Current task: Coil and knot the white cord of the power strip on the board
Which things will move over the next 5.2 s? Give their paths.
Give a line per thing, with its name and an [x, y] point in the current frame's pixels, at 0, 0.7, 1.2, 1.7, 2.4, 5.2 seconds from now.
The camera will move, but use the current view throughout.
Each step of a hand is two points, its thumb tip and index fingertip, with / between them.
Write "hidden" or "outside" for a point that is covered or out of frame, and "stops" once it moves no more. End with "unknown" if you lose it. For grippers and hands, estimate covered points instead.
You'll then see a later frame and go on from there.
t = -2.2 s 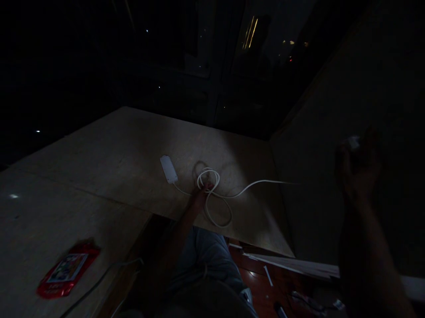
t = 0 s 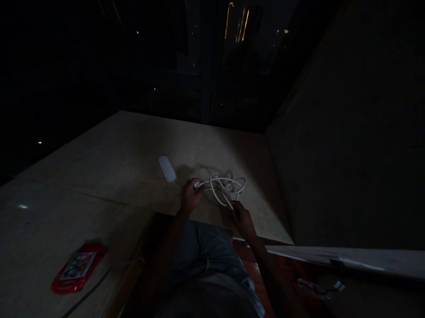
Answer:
left hand: [206, 186]/[202, 184] [147, 184]/[146, 190] [144, 190]/[143, 195] unknown
right hand: [229, 209]/[228, 204] [270, 172]/[272, 174] [277, 170]/[279, 171] [266, 179]/[264, 178] [233, 193]/[231, 188] [284, 156]/[284, 160]

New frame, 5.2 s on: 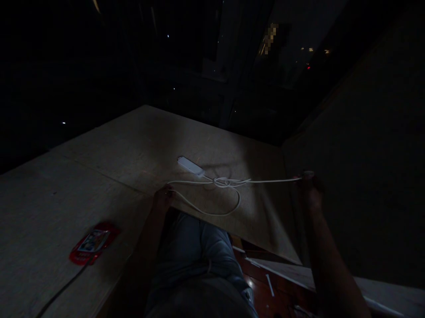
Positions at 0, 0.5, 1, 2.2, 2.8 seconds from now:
right hand: [305, 171]/[305, 175] [359, 164]/[359, 163] [356, 176]/[356, 173] [317, 181]/[315, 174] [241, 196]/[245, 187]

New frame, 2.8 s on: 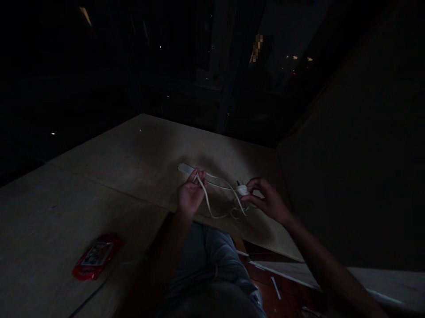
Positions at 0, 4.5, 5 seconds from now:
white power strip with cord: [190, 171] [251, 178] [248, 175]
left hand: [198, 185]/[197, 172] [221, 203]/[223, 206] [202, 209]/[204, 202]

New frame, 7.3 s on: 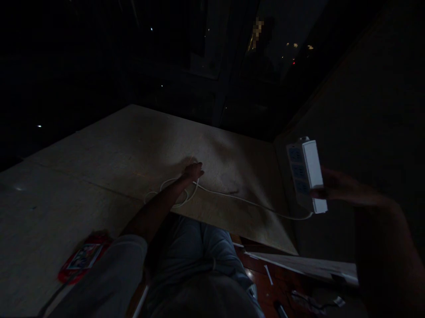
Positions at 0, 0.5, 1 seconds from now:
white power strip with cord: [308, 175] [283, 151] [212, 196]
left hand: [204, 174]/[202, 170] [198, 184]/[189, 187] unknown
right hand: [308, 191]/[294, 174] [288, 172]/[286, 147] [227, 205]/[212, 186]

